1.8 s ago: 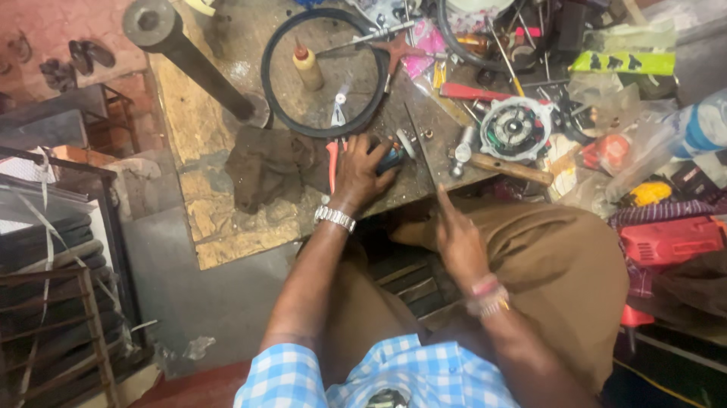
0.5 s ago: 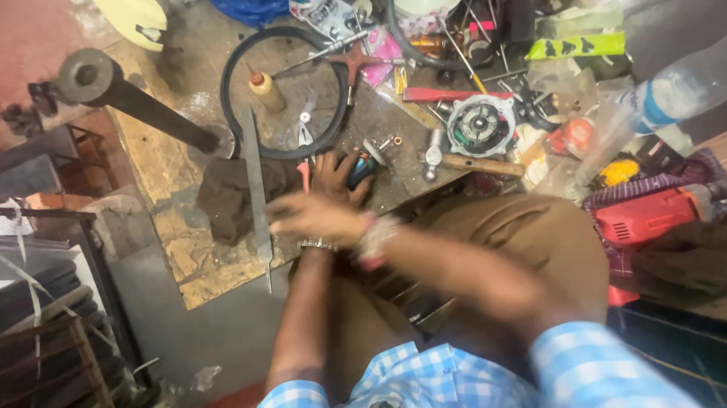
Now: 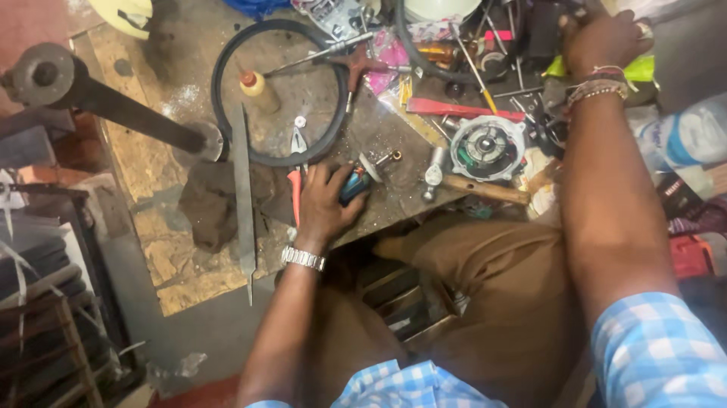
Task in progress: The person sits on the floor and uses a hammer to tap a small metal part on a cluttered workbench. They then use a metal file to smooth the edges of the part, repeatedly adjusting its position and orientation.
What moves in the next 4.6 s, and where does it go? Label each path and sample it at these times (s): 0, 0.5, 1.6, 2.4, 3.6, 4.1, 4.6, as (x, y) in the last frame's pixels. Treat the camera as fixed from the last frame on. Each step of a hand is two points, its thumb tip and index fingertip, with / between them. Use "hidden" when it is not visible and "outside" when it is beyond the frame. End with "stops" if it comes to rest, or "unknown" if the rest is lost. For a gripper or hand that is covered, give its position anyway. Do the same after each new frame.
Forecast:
blue motor armature with white fan: (356, 182) (355, 177) (353, 189) (355, 212) (351, 198) (346, 196) (358, 200)
small dark sandpaper piece: (579, 16) (489, 88) (404, 182) (392, 196) (400, 176) (400, 175) (405, 182)
left hand: (365, 193)/(352, 163) (360, 193)/(348, 161) (353, 205)/(354, 178) (365, 236)/(367, 195) (346, 186)/(354, 174) (352, 201)/(340, 173) (354, 191)/(358, 185)
right hand: (577, 16)/(597, 11) (505, 97)/(534, 50) (399, 189)/(395, 177) (388, 200)/(385, 190) (400, 182)/(391, 174) (396, 179)/(395, 177) (400, 189)/(396, 184)

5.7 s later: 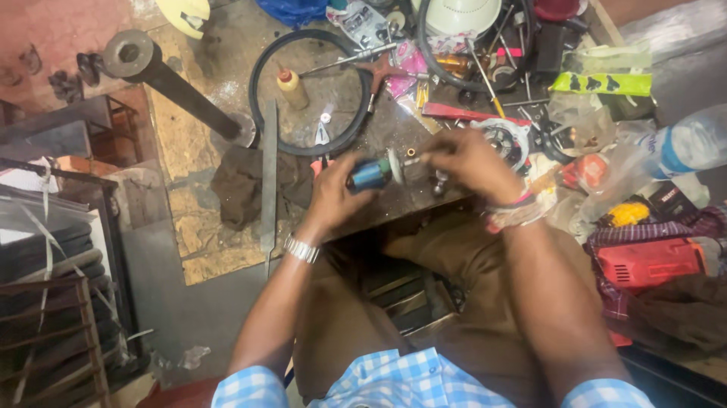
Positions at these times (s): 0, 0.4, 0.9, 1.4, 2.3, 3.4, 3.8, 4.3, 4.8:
blue motor armature with white fan: (371, 173) (373, 156) (374, 158) (376, 163) stops
small dark sandpaper piece: (437, 151) (513, 83) hidden hidden hidden hidden hidden hidden hidden
left hand: (374, 191)/(367, 157) (369, 174)/(365, 144) (372, 179)/(364, 142) (374, 181)/(371, 151) (374, 176)/(369, 150) (377, 183)/(370, 155) stops
right hand: (431, 157)/(428, 152) (509, 95)/(511, 81) (416, 154)/(412, 143) (414, 154)/(412, 143) (413, 163)/(410, 151) (415, 160)/(410, 153) (410, 157)/(410, 154) stops

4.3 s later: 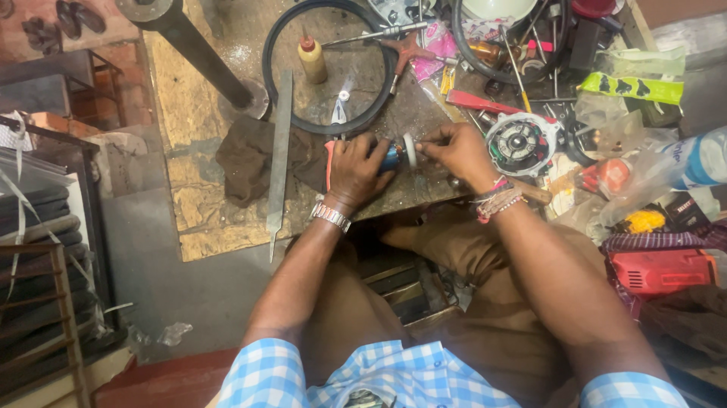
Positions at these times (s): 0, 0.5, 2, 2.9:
small brass bushing: (419, 146) (422, 145) (434, 137) (424, 148)
right hand: (421, 147)/(425, 147) (425, 147)/(425, 145) (439, 146)/(437, 135) (424, 152)/(421, 142)

